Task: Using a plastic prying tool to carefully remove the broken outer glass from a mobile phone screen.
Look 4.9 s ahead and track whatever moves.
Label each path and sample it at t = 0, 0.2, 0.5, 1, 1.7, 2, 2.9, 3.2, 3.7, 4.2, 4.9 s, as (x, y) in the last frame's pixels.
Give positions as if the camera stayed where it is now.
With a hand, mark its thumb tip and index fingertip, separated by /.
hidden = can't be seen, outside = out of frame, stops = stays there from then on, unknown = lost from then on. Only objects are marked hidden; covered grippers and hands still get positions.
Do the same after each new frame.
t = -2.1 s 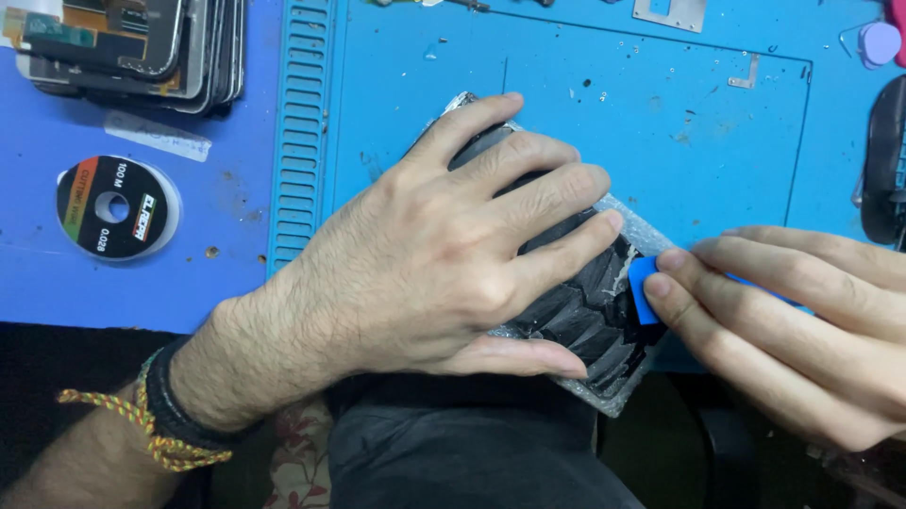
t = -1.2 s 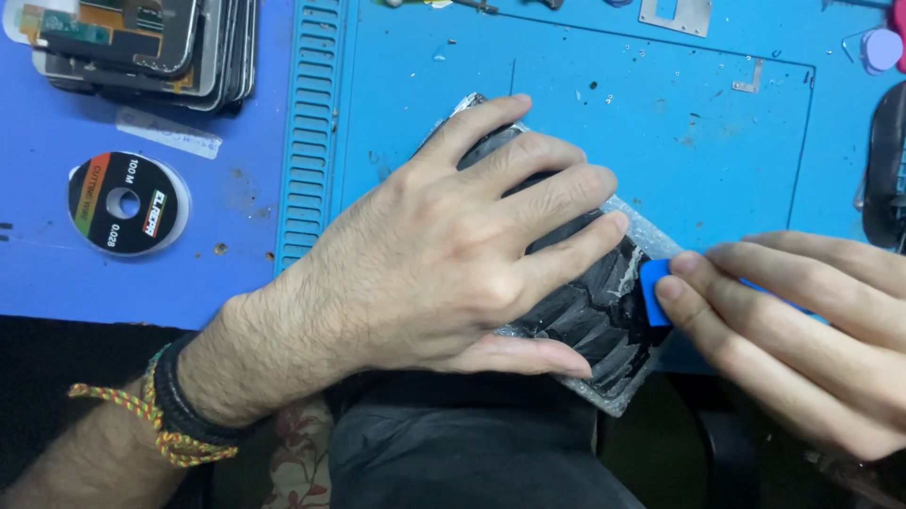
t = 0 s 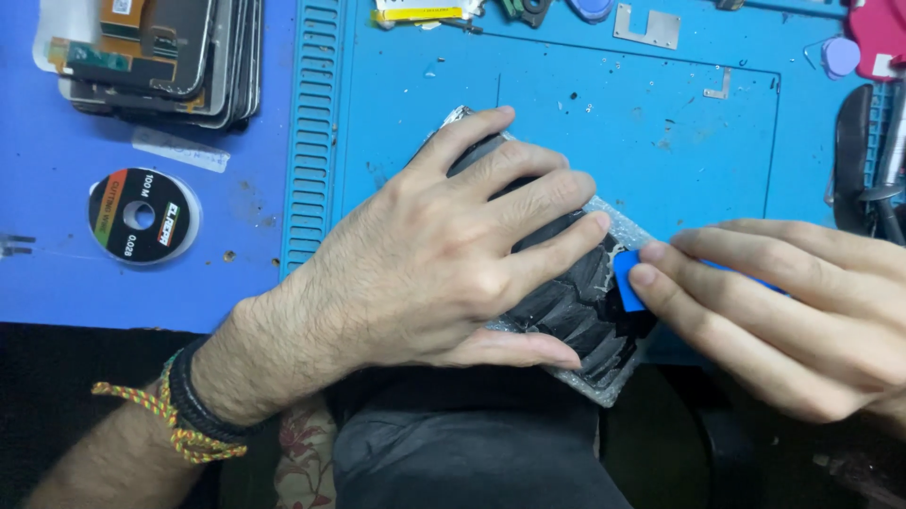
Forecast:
blue plastic prying tool: (630, 279) (845, 233) (743, 265) (688, 314) (736, 246) (795, 292) (678, 298) (898, 296) outside outside outside
cracked black phone screen: (524, 259) (529, 259) (541, 269) (570, 274) (559, 244) (553, 241) (560, 245) (572, 236) (599, 230) (600, 224) (598, 221)
small whitish glass fragment: hidden hidden hidden hidden hidden (645, 255) hidden hidden outside hidden hidden
left hand: (572, 371)/(586, 220) (572, 371)/(592, 207) (580, 364)/(610, 190) (597, 364)/(636, 190) (585, 336)/(627, 164) (585, 342)/(624, 167) (592, 355)/(639, 162) (600, 349)/(640, 176) (608, 332)/(654, 165) stops
right hand: (688, 301)/(649, 257) (807, 264)/(824, 233) (678, 265)/(674, 213) (698, 283)/(669, 229) (672, 261)/(659, 229) (705, 273)/(684, 228) (698, 320)/(650, 269) (793, 291)/(758, 254) (901, 203)/outside (831, 185)/outside (837, 176)/(869, 147)

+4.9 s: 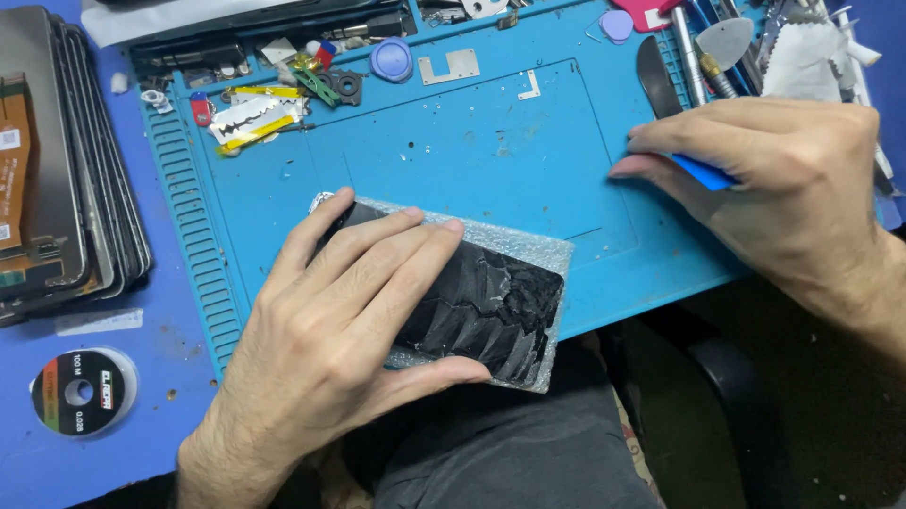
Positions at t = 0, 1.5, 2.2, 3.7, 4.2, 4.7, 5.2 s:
blue plastic prying tool: (705, 173) (511, 314) (491, 317) (491, 319) (496, 317) stops
cracked black phone screen: (428, 291) (380, 311) stops
left hand: (482, 373)/(447, 230) (443, 400)/(406, 255) (443, 396)/(396, 255) stops
right hand: (631, 167)/(637, 138) (574, 341)/(507, 306) (548, 330)/(480, 309) (548, 315)/(461, 295) (567, 340)/(480, 301) (566, 350)/(479, 302) (562, 345)/(479, 304)

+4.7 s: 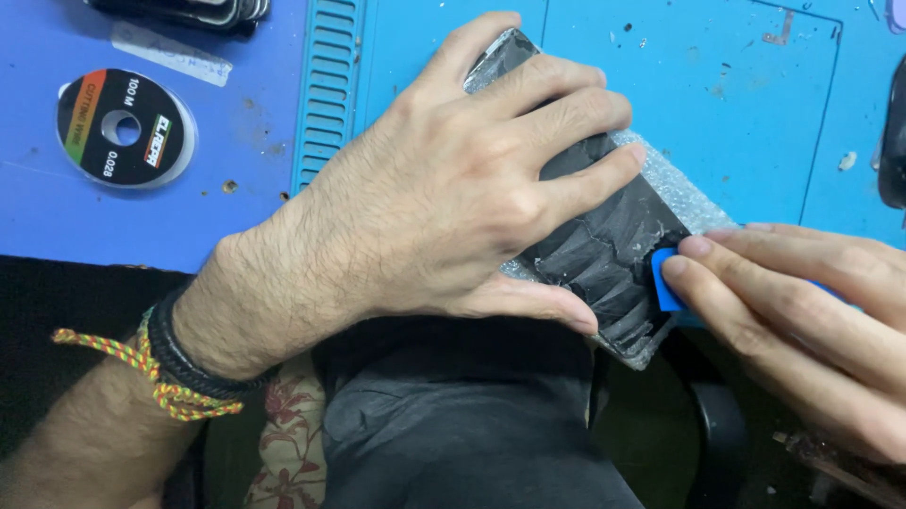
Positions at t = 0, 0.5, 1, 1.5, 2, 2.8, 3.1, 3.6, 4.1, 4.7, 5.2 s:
blue plastic prying tool: (667, 277) (665, 282) (667, 272) (666, 273) (657, 273) (660, 273) (662, 279) (662, 286) (731, 253) (806, 221) (797, 224)
cracked black phone screen: (561, 201) (559, 203) (560, 200) (560, 201) (558, 204) (560, 207) (559, 208) (564, 219) (576, 215) (601, 188) (601, 194)
left hand: (584, 335)/(625, 150) (585, 336)/(623, 150) (586, 337)/(625, 149) (586, 337)/(620, 149) (581, 335)/(624, 149) (583, 340)/(628, 155) (582, 341)/(622, 158) (591, 347)/(625, 166) (598, 330)/(649, 137) (610, 306)/(667, 110) (603, 295)/(672, 109)
right hand: (733, 341)/(669, 249) (727, 335)/(666, 252) (722, 322)/(661, 248) (721, 341)/(661, 246) (721, 336)/(657, 247) (722, 312)/(668, 246) (717, 323)/(670, 254) (725, 333)/(671, 256) (790, 241)/(779, 217) (767, 186)/(812, 162) (757, 187)/(791, 167)

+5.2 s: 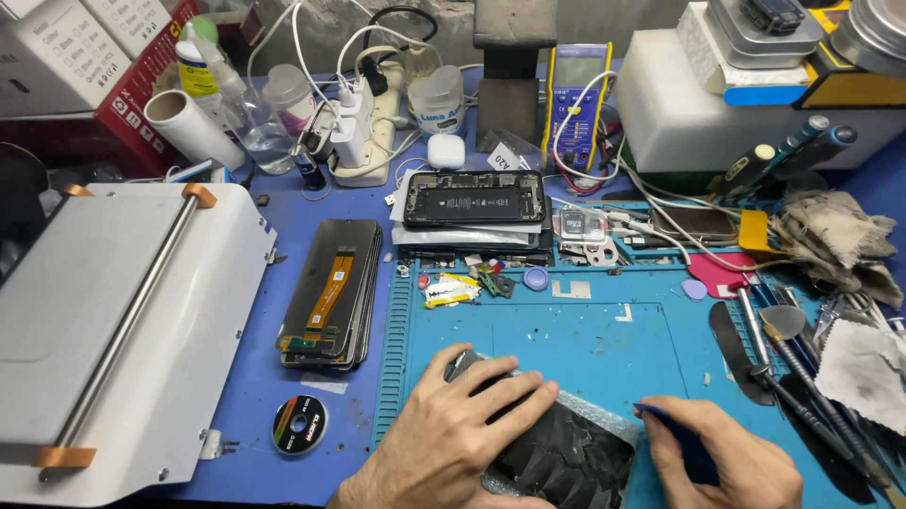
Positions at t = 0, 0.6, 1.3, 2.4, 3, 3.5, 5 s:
blue plastic prying tool: (682, 436) (685, 436) (643, 422) (594, 464) (605, 468) (606, 475) (596, 470)
cracked black phone screen: (524, 441) (530, 441) (515, 423) stops
left hand: outside/(543, 388) (534, 478)/(542, 394) (547, 495)/(538, 385) (538, 491)/(534, 394) (542, 494)/(534, 396) (544, 493)/(536, 396) (543, 486)/(535, 387)
right hand: (648, 414)/(654, 399) (655, 415)/(660, 396) (650, 413)/(641, 400) (650, 504)/(587, 453) outside/(598, 454) outside/(596, 457) (639, 492)/(588, 448)

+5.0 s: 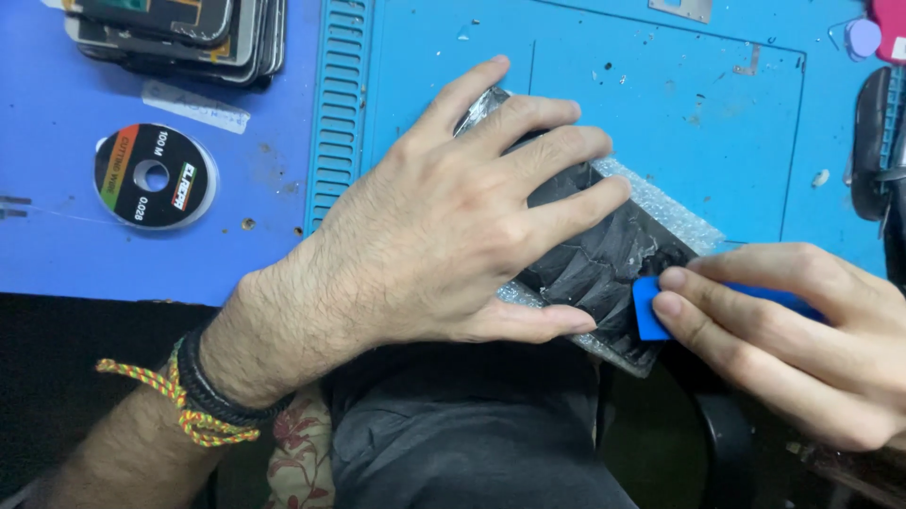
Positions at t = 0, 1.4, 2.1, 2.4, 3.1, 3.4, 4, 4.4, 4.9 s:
blue plastic prying tool: (651, 307) hidden (686, 272) (678, 273) (654, 269) (642, 265) (645, 268) (634, 259) (632, 258)
cracked black phone screen: (552, 235) (592, 251) (589, 256) (586, 257) (539, 225) (536, 227) (542, 221) (539, 221) (534, 224)
left hand: (583, 325)/(612, 184) (595, 335)/(629, 172) (602, 333)/(637, 189) (599, 334)/(631, 189) (566, 308)/(589, 165) (560, 316)/(584, 172) (562, 317)/(581, 175) stops
right hand: (703, 339)/(655, 281) (696, 335)/(686, 272) (705, 325)/(695, 268) (703, 326)/(686, 275) (695, 312)/(652, 263) (691, 321)/(632, 282) (711, 339)/(637, 273) (701, 338)/(626, 269) (700, 336)/(628, 262)

